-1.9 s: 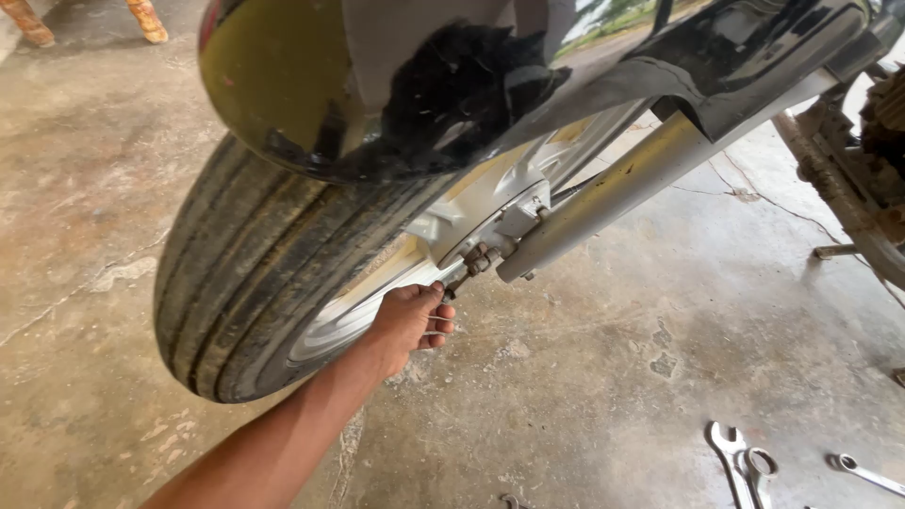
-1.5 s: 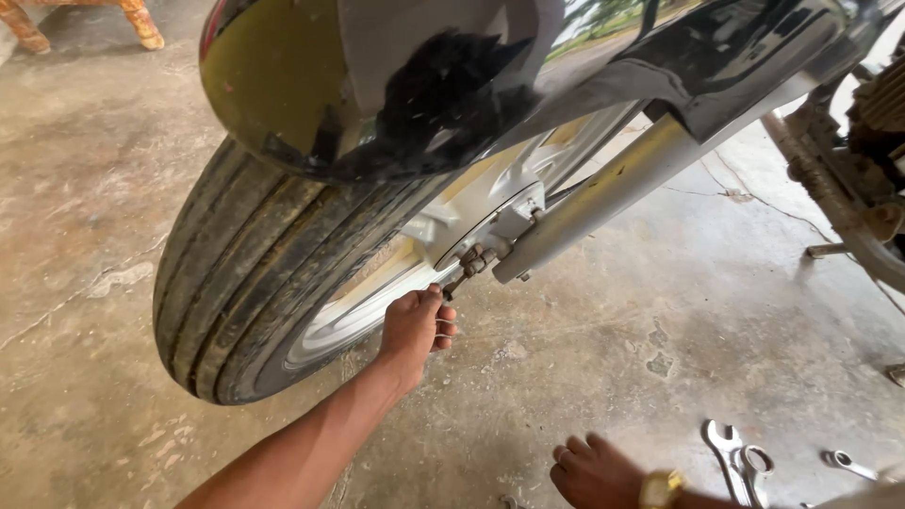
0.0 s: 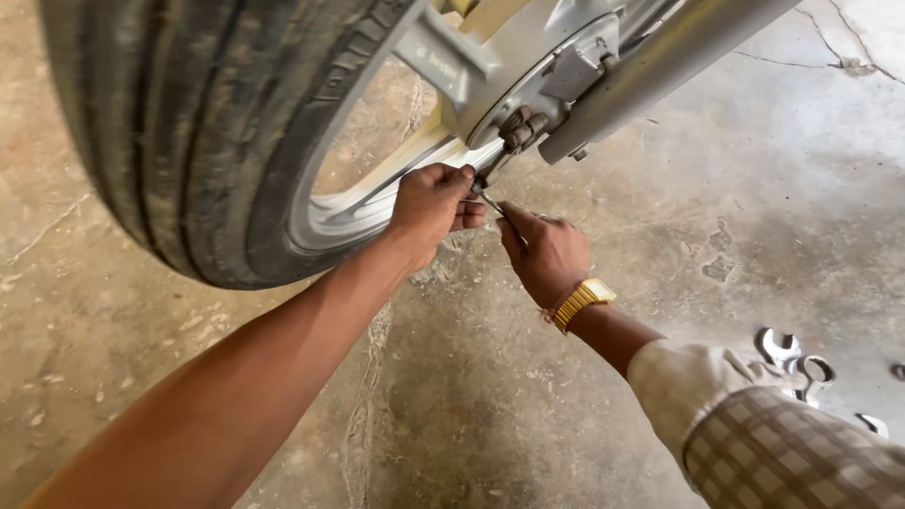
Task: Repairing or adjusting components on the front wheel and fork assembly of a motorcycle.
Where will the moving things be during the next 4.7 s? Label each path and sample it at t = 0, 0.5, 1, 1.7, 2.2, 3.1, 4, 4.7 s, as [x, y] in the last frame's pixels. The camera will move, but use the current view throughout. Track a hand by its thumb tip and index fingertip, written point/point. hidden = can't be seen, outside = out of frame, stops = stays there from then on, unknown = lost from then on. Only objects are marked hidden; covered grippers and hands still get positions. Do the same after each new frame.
small double open-ended steel wrench: [499, 211] [492, 196] [495, 182] [490, 187] [522, 215] [515, 190] [503, 158] [488, 215]
right hand: [503, 223]/[503, 206] [488, 213]/[492, 209] [497, 203]/[498, 189] [495, 203]/[499, 217] [543, 212]/[533, 221] [541, 205]/[528, 213] [489, 182]/[486, 166] [513, 227]/[499, 223]

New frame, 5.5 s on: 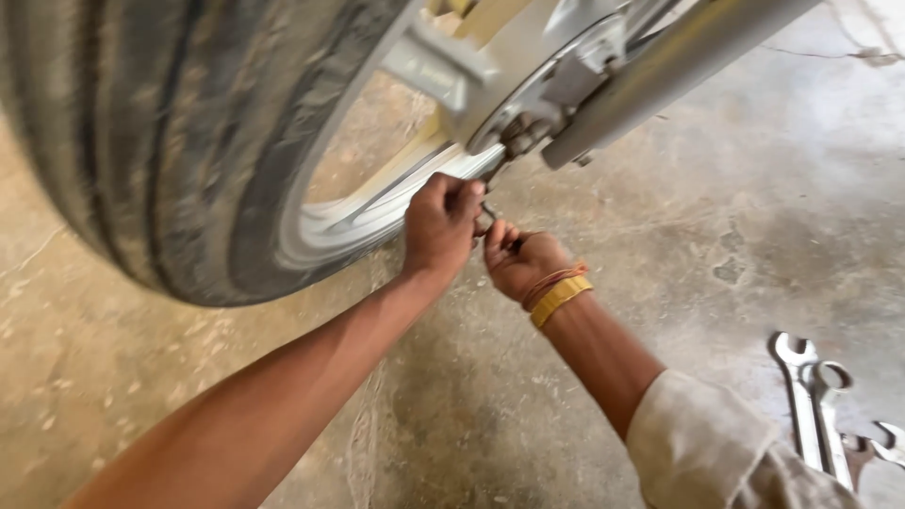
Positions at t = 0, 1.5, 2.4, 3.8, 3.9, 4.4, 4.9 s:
small double open-ended steel wrench: [495, 219] [536, 235] hidden [443, 221] [435, 229] [523, 226] [541, 220]
left hand: [480, 183]/[474, 197] [469, 177]/[474, 194] [456, 177]/[471, 192] [461, 183]/[480, 209] [460, 184]/[482, 208] [469, 179]/[480, 214] [465, 193]/[478, 218]
right hand: [511, 231]/[508, 224] [573, 223]/[541, 221] [446, 208]/[444, 183] [455, 196]/[434, 198] [445, 217]/[425, 221] [553, 239]/[541, 237] [565, 204]/[534, 214]

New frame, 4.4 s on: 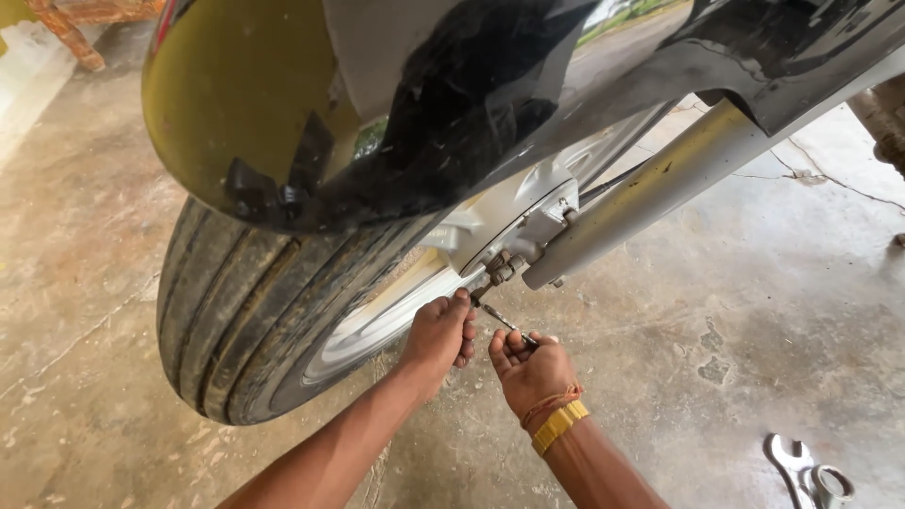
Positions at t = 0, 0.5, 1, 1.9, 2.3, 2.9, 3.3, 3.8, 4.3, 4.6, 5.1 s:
small double open-ended steel wrench: [512, 328] [524, 325] [525, 350] [464, 408] [528, 411] [519, 427] stops
left hand: [461, 291]/[472, 320] [458, 302]/[471, 324] [461, 292]/[478, 323] [472, 307]/[472, 317] [485, 329]/[458, 325] [454, 316]/[453, 333] [462, 314]/[472, 325] [456, 298]/[470, 328] stops
right hand: [540, 338]/[529, 337] [545, 309]/[520, 318] [535, 332]/[508, 351] [472, 423]/[470, 415] [518, 411]/[512, 400] [512, 374]/[511, 339] [494, 291]/[492, 291] [494, 288]/[497, 290] [496, 286]/[501, 290] [497, 289]/[496, 293] [495, 288]/[488, 289]

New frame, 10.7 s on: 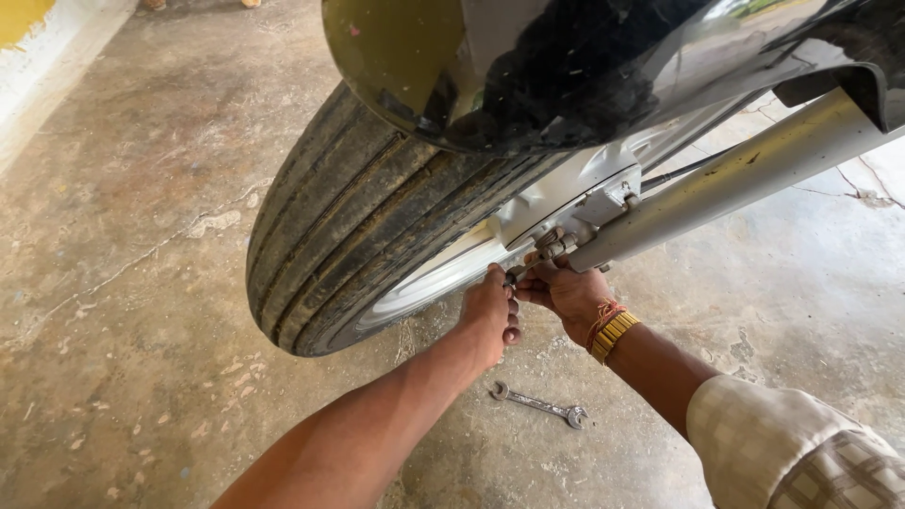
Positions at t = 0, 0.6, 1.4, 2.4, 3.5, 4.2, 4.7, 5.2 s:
small double open-ended steel wrench: [537, 403] [537, 403] [537, 403] [537, 403] [537, 403] [547, 338] [522, 291] [532, 336]
right hand: [533, 261]/[529, 267] [532, 261]/[529, 267] [529, 263]/[526, 268] [529, 264]/[526, 269] [527, 328]/[528, 344] [547, 346]/[546, 341] [507, 293]/[518, 291] [524, 349]/[536, 339]

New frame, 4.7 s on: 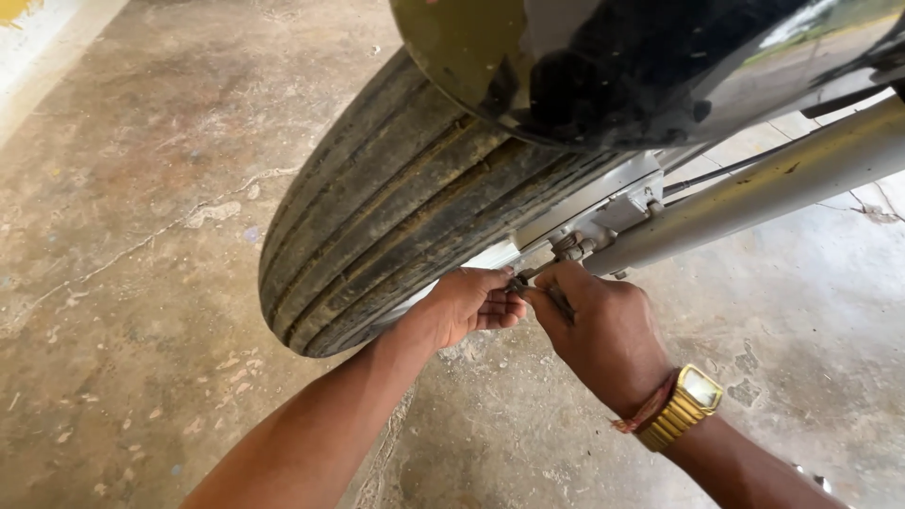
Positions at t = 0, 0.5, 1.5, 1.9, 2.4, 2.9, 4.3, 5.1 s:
small double open-ended steel wrench: [549, 294] [552, 340] [545, 311] [542, 301] [539, 309] [538, 315] [537, 403] [537, 403]
small dark brake adjuster nut: [519, 283] [523, 283] [521, 280] [520, 277] [523, 279] [521, 277] [533, 281] [536, 276]
left hand: [507, 271]/[516, 289] [515, 274]/[522, 290] [509, 267]/[521, 287] [510, 263]/[522, 284] [511, 264]/[523, 284] [514, 270]/[515, 278] [517, 288]/[504, 287] [530, 276]/[525, 300]
right hand: [532, 295]/[542, 294] [543, 353]/[555, 343] [558, 322]/[554, 319] [555, 318]/[562, 328] [546, 324]/[550, 331] [536, 327]/[544, 343] [558, 265]/[559, 257] [559, 261]/[560, 253]

